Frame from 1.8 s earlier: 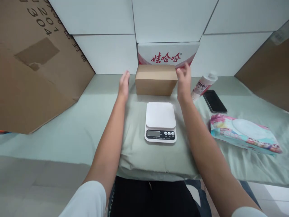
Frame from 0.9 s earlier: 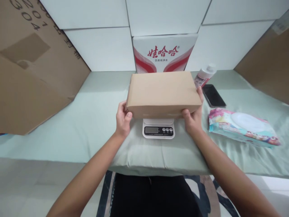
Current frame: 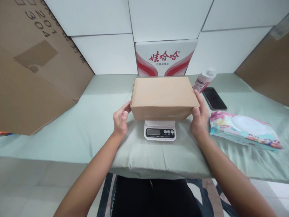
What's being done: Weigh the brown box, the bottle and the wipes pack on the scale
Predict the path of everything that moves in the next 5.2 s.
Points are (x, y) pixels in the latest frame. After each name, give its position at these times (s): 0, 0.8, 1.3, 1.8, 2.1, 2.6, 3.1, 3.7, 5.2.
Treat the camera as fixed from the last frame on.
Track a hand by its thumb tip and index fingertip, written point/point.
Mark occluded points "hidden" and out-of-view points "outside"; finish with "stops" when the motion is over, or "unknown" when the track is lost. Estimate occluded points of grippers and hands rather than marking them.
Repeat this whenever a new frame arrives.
brown cardboard box: (163, 98) (153, 78) stops
white bottle with red label: (204, 81) (204, 81) (204, 81) (196, 80) (167, 92) (163, 95) (163, 95) (168, 93) (200, 85)
left hand: (125, 111)/(131, 101) (128, 79)/(136, 77) (114, 84)/(119, 78) (114, 84)/(121, 80) (114, 84)/(122, 80) (114, 83)/(122, 80) (114, 84)/(121, 80) (113, 82)/(122, 80) (229, 140)/(226, 108)
right hand: (193, 107)/(193, 90) (171, 78)/(174, 70) (197, 92)/(220, 81) (179, 94)/(185, 87) (159, 106)/(161, 96) (177, 98)/(180, 86) (184, 96)/(186, 90) (166, 103)/(169, 93) (259, 131)/(259, 120)

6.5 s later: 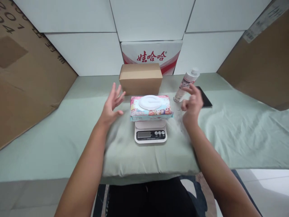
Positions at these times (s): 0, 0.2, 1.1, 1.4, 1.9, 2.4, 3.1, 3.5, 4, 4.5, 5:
brown cardboard box: (140, 79) (140, 79) (140, 79) (140, 79) (140, 79) (140, 79) (140, 79) (140, 79) (141, 80) (144, 74) (152, 102)
colorful wet wipes pack: (151, 107) (151, 107) (151, 107) (150, 108) (151, 108) (151, 108) (224, 123) (222, 123) stops
left hand: (122, 115)/(116, 83) (111, 108)/(106, 81) (123, 114)/(120, 85) (142, 123)/(135, 92) (144, 121)/(136, 92) (143, 121)/(135, 92) (214, 131)/(209, 100) (154, 92)/(140, 72) unknown
right hand: (190, 95)/(185, 85) (207, 93)/(197, 89) (171, 108)/(170, 93) (159, 118)/(163, 94) (159, 118)/(163, 95) (159, 118)/(162, 95) (227, 131)/(237, 111) (240, 117)/(249, 103) (156, 82)/(161, 76) (161, 91)/(172, 70) (173, 125)/(186, 103)

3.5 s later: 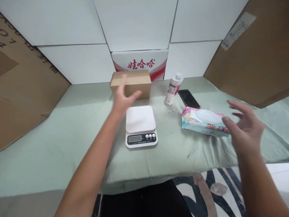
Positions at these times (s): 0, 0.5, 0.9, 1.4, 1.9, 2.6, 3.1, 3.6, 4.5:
brown cardboard box: (132, 84) (131, 86) (132, 80) (141, 106) (141, 106) (141, 106) (135, 80) (134, 85) (134, 85)
white bottle with red label: (173, 89) (173, 89) (173, 89) (173, 89) (173, 89) (173, 89) (173, 89) (173, 89) (135, 103)
right hand: (219, 116)/(225, 103) (145, 87)/(151, 81) (148, 95)/(158, 76) (162, 128)/(172, 105) (177, 123)/(181, 106) (170, 126)/(175, 107) (155, 97)/(161, 77) (158, 95)/(163, 83) (133, 119)/(134, 109)

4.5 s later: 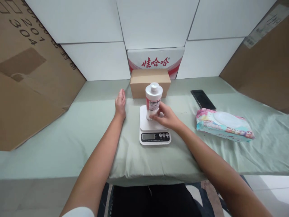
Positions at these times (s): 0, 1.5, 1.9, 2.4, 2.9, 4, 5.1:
white bottle with red label: (153, 101) hidden (188, 88) stops
colorful wet wipes pack: (224, 125) (224, 125) (224, 125) (227, 126) (154, 110) stops
left hand: (119, 91)/(123, 87) (119, 90)/(122, 87) (196, 133)/(188, 107) (228, 137)/(204, 103) (153, 122)/(139, 94) (151, 122)/(140, 98) (147, 124)/(138, 97)

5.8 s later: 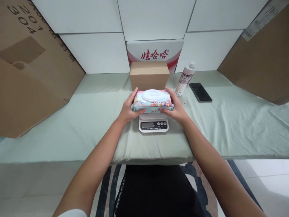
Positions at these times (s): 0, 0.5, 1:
colorful wet wipes pack: (153, 101) (152, 101) (175, 101)
left hand: (146, 112)/(138, 88) (146, 112)/(138, 88) (166, 115)/(160, 85)
right hand: (158, 111)/(163, 87) (159, 110)/(163, 87) (181, 113)/(190, 86)

